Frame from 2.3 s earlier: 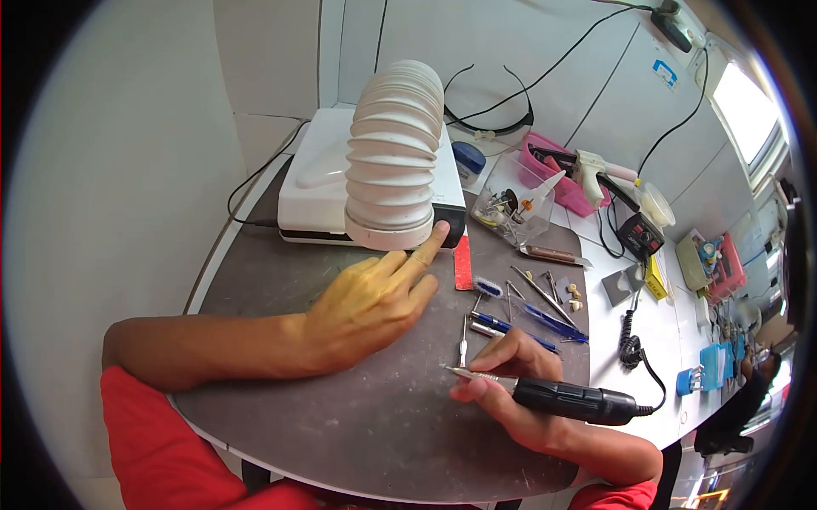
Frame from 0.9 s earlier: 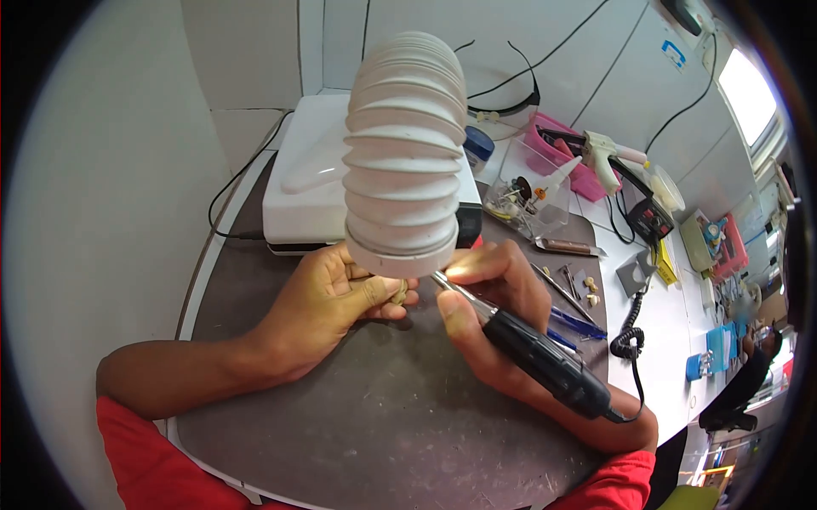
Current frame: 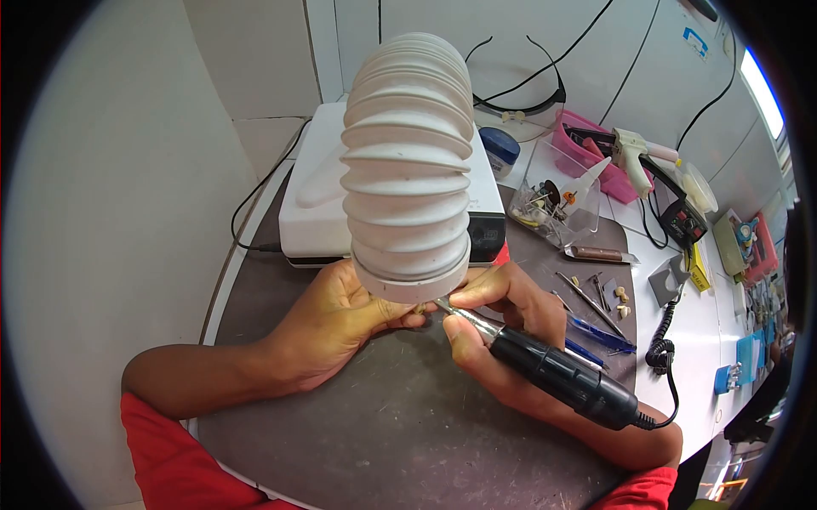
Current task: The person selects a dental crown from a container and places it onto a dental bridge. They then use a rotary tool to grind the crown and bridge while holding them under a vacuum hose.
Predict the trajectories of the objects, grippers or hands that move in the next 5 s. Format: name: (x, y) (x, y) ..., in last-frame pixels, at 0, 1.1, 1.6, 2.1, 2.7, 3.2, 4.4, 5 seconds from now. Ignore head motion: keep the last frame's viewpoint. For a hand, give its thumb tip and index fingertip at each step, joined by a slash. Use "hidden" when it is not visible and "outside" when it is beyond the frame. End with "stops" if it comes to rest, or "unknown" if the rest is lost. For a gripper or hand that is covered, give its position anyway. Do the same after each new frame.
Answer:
black rotary tool: (549, 371) (548, 370) (550, 373) (554, 375) (561, 374) (548, 376) (544, 373) (561, 358)
left hand: (416, 292)/(426, 273) (419, 296)/(432, 273) (418, 296)/(430, 273) (420, 298)/(433, 272) (419, 299)/(432, 280) (419, 296)/(434, 274) (418, 291)/(434, 283) (424, 306)/(438, 298)

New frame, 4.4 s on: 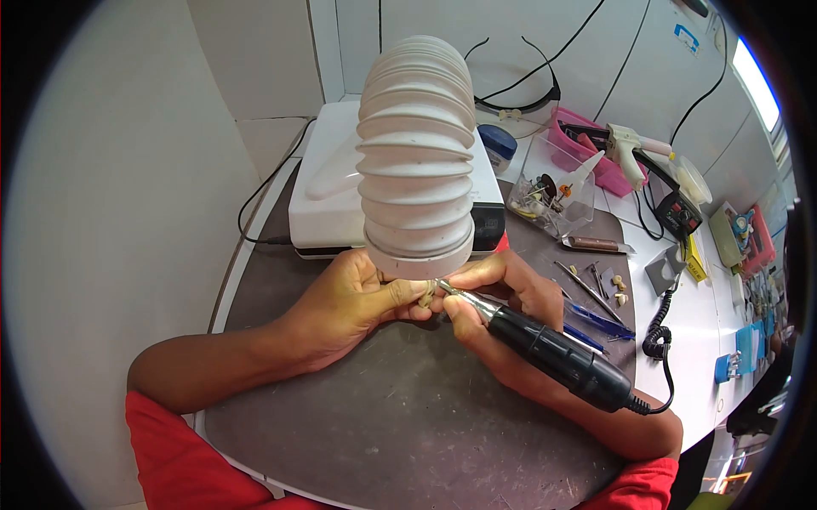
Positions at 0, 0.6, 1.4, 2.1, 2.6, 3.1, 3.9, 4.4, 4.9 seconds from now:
black rotary tool: (546, 352) (562, 337) (560, 347) (559, 350) (559, 352) (552, 353) (547, 359) (541, 363) (533, 374)
left hand: (424, 277)/(439, 270) (430, 291)/(443, 285) (433, 299)/(444, 284) (433, 300)/(442, 286) (434, 302)/(442, 287) (433, 304)/(440, 287) (430, 298)/(438, 283) (431, 299)/(440, 281) (433, 300)/(440, 290)

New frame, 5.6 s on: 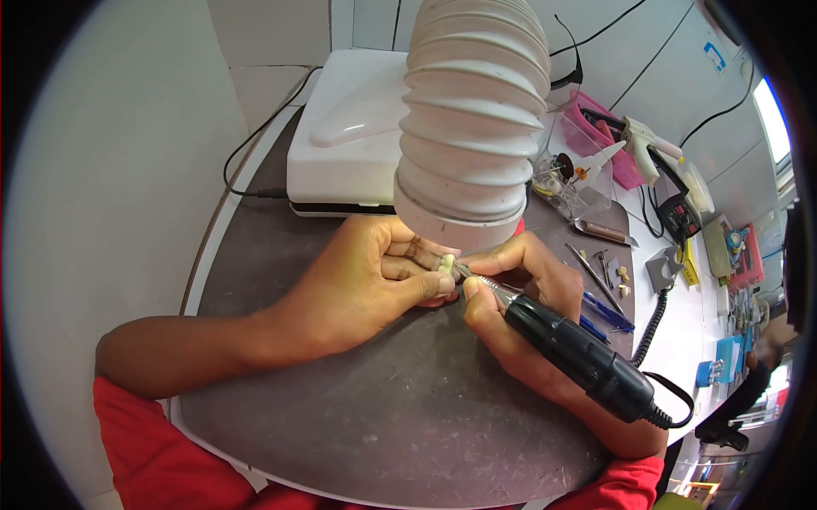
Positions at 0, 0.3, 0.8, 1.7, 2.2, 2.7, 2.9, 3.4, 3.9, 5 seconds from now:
black rotary tool: (568, 349) (568, 350) (566, 353) (566, 345) (568, 347) (581, 347) (566, 341) (628, 376) (636, 389) (638, 393)
ivory dental bridge: (447, 265) (447, 265) (446, 265) (446, 266) (447, 267) (448, 266) (449, 266) (431, 247) hidden (364, 287)
left hand: (452, 281)/(453, 258) (452, 280)/(452, 258) (450, 279)/(449, 257) (450, 282)/(449, 256) (448, 274)/(451, 258) (446, 273)/(451, 258) (445, 273)/(451, 256) (434, 265)/(430, 238) (158, 158)/(157, 120) (371, 286)/(384, 259)
right hand: (464, 292)/(481, 271) (466, 292)/(481, 270) (467, 291)/(483, 272) (467, 287)/(483, 274) (468, 285)/(482, 274) (481, 286)/(494, 277) (469, 282)/(481, 273) (550, 337)/(555, 332) (572, 360)/(572, 355) (565, 358)/(569, 348)

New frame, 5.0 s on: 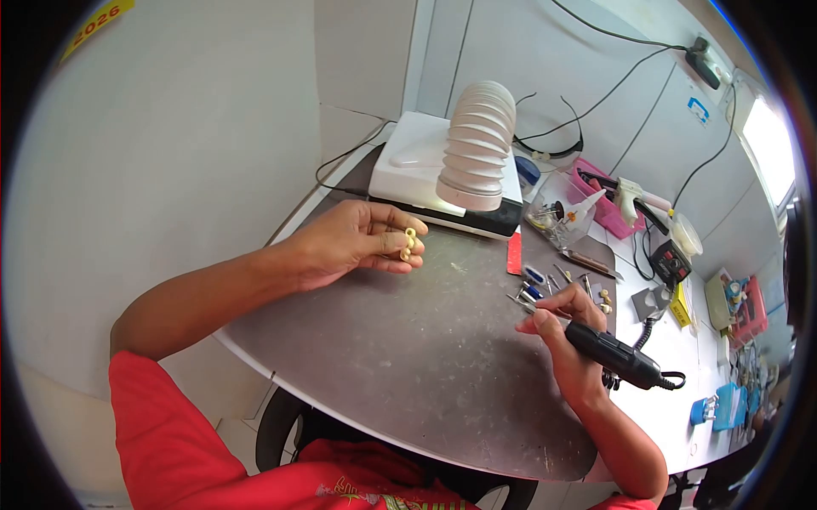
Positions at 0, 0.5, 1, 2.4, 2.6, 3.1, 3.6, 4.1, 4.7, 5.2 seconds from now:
black rotary tool: (603, 349) (547, 300) (544, 299) (546, 293) (545, 295) (547, 295) (551, 304) (542, 302) stops
ivory dental bridge: (407, 244) (463, 239) (465, 246) (458, 247) (458, 247) (458, 252) (457, 247) (457, 249) (457, 251) (457, 243)
left hand: (414, 236)/(422, 233) (463, 242)/(467, 240) (464, 246)/(468, 243) (463, 235)/(467, 240) (464, 236)/(468, 240) (462, 240)/(465, 243) (462, 235)/(467, 239) (462, 238)/(466, 241) (461, 241)/(464, 244) (459, 251)/(467, 233)
right hand: (537, 311)/(541, 310) (487, 250)/(501, 242) (481, 263)/(496, 250) (473, 262)/(484, 256) (472, 261)/(485, 255) (471, 264)/(483, 258) (482, 264)/(491, 258) (472, 265)/(484, 260) (471, 267)/(483, 261) (479, 264)/(493, 252)

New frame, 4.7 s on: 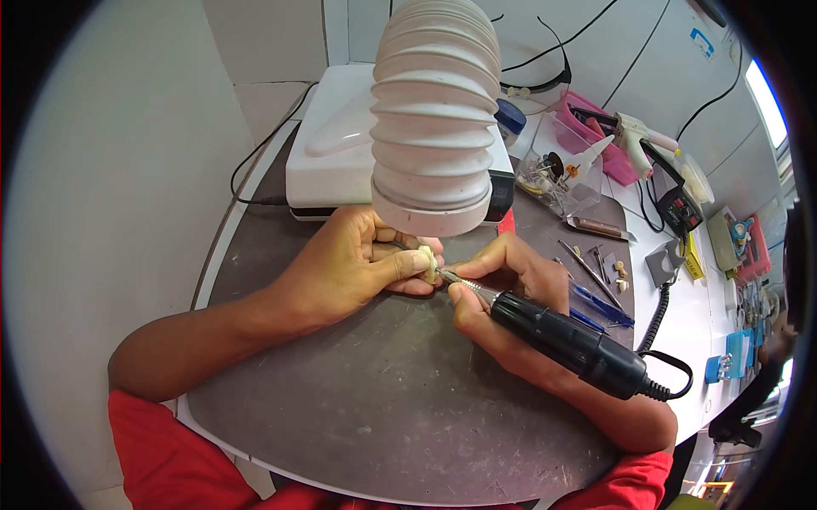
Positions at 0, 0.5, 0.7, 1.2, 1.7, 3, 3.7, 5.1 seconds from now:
black rotary tool: (555, 337) (562, 349) (556, 351) (554, 351) (557, 349) (580, 321) (594, 290) (671, 349)
left hand: (432, 253)/(437, 248) (431, 274)/(439, 232) (432, 279)/(441, 237) (434, 271)/(437, 251) (436, 272)/(436, 249) (426, 275)/(430, 248) (404, 274)/(418, 250) (415, 281)/(422, 263)
right hand: (453, 291)/(469, 278) (464, 287)/(483, 266) (457, 289)/(479, 266) (450, 296)/(472, 272) (456, 293)/(475, 270) (477, 281)/(488, 271) (504, 261)/(501, 265) (628, 325)/(620, 334)

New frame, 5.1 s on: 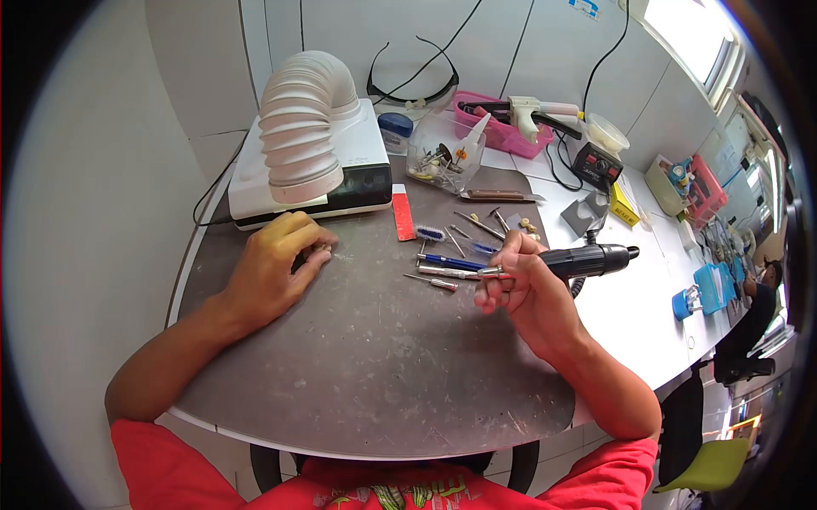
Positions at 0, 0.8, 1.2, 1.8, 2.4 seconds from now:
black rotary tool: (569, 263) (549, 287) stops
left hand: (324, 257)/(327, 242) (421, 311)/(432, 293) (427, 321)/(429, 306) (426, 305)/(427, 300) (434, 319)/(437, 295)
right hand: (509, 251)/(507, 263) (476, 288)/(480, 293) (474, 292)/(478, 296) stops

